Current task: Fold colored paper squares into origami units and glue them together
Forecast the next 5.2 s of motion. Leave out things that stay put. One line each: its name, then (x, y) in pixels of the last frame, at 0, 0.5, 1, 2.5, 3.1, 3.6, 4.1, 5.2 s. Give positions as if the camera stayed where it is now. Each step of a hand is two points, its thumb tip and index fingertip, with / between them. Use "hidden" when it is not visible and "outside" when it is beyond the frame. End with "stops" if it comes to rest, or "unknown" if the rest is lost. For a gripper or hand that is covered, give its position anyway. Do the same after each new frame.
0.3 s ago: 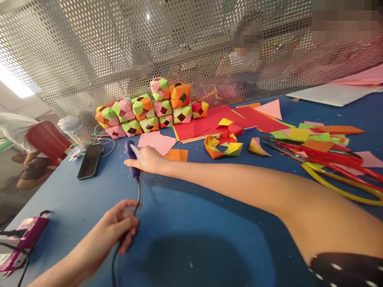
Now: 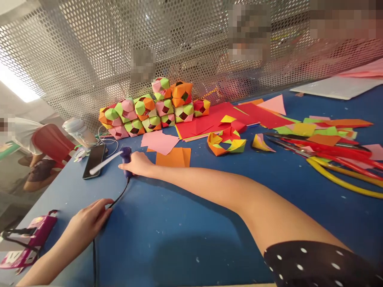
blue hot glue gun: (127, 159) (141, 158) (145, 158) (120, 153) stops
pink paper square: (162, 143) (162, 143) (162, 143) (188, 165) (213, 175) (219, 186) (220, 189) (223, 191)
left hand: (113, 210)/(114, 205) (133, 206)/(136, 195) (144, 166)/(143, 164) (178, 160)/(176, 153) (191, 172)/(192, 160) (191, 177)/(197, 169) (190, 178)/(197, 172) (192, 178)/(198, 181)
right hand: (114, 168)/(129, 170) (154, 154)/(156, 150) (165, 153)/(164, 153) (200, 176)/(196, 172) (213, 166)/(221, 170) (227, 177)/(225, 184) (230, 195)/(239, 206) (236, 204)/(245, 214)

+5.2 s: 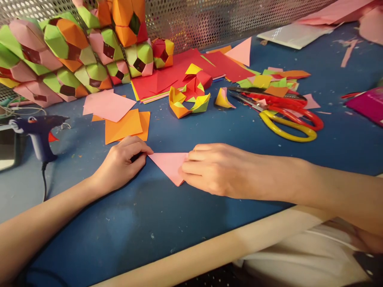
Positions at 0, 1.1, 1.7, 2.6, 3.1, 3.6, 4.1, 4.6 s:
left hand: (144, 154)/(152, 156) (173, 201)/(169, 182) (168, 198)/(167, 179) (174, 206)/(173, 178) (180, 209)/(173, 178) (175, 203)/(171, 178) (173, 203)/(175, 176) (173, 206)/(178, 178)
right hand: (188, 177)/(197, 183) (199, 181)/(198, 187) (194, 179)/(192, 183) (195, 181)/(195, 185) (188, 180)/(172, 172) (220, 162)/(222, 167) (205, 146)/(200, 151) (200, 154)/(194, 157)

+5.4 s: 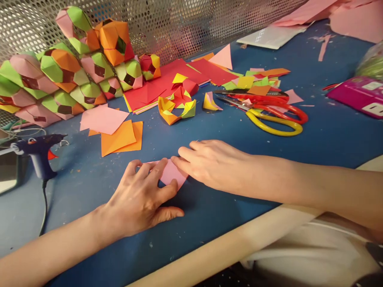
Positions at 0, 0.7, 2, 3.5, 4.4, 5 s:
pink paper square: (173, 172) (174, 171) (172, 161) (171, 173) stops
left hand: (179, 213)/(173, 186) (161, 187)/(157, 160) (145, 162)/(144, 162) (142, 163)/(148, 164) (142, 164)/(148, 164) (139, 166)/(149, 162)
right hand: (194, 165)/(184, 164) (204, 152)/(204, 159) (188, 154)/(186, 152) (183, 183)/(181, 183) (181, 185)/(182, 184) (183, 186)/(183, 187)

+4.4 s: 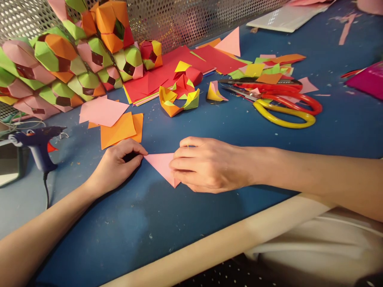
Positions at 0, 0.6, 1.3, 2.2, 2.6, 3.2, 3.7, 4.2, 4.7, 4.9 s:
left hand: (141, 156)/(147, 157) (138, 159)/(148, 154) (144, 160)/(148, 158) (161, 169)/(151, 162) (161, 171)/(164, 168) (165, 178)/(168, 176) (175, 184)/(165, 179) (173, 186)/(149, 175) (162, 171)/(147, 166) (149, 159)/(148, 150)
right hand: (181, 178)/(182, 177) (184, 179)/(183, 180) (184, 177)/(184, 179) (185, 177)/(186, 180) (185, 178)/(187, 179) (185, 179)/(183, 180) (179, 166)/(181, 169) (225, 158)/(237, 170) (182, 167)/(171, 154) (181, 167)/(173, 156)

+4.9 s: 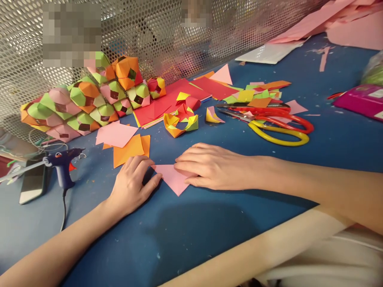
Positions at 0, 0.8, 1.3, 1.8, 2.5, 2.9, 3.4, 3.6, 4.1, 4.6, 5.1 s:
pink paper square: (176, 177) (161, 168) (167, 166) (167, 173) (167, 171) (162, 167) (161, 168) (160, 168) (161, 168) (162, 169) (164, 171)
left hand: (157, 176)/(157, 168) (162, 167)/(163, 156) (162, 177)/(165, 161) (162, 174)/(162, 165) (159, 175)/(160, 168) (157, 170)/(157, 159) (157, 169)/(158, 161) (157, 169)/(158, 160) (156, 170)/(157, 161) (157, 170)/(157, 161) (158, 171)/(159, 167)
right hand: (187, 184)/(179, 173) (175, 164)/(176, 169) (175, 153)/(177, 155) (174, 157)/(171, 153) (176, 152)/(174, 148) (182, 139)/(188, 144) (180, 145)/(180, 147) (181, 139)/(184, 144) (183, 140)/(187, 144) (185, 134)/(195, 147) (174, 152)/(181, 156)

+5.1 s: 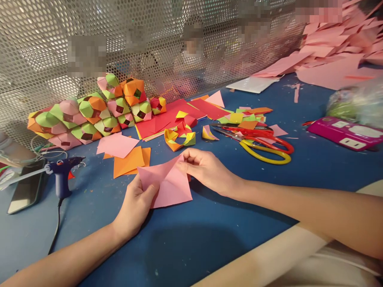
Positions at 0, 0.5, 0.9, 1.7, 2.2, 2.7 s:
pink paper square: (166, 182) (169, 189) (171, 198) (155, 187) (152, 191) (151, 193)
left hand: (160, 182)/(161, 178) (156, 183)/(161, 176) (162, 190)/(170, 192) (151, 175)/(155, 176) (150, 177)/(151, 182) (146, 174)/(151, 175)
right hand: (177, 164)/(183, 169) (178, 168)/(176, 173) (164, 178)/(169, 179) (146, 168)/(151, 172) (148, 174)/(151, 176) (151, 175)/(153, 179)

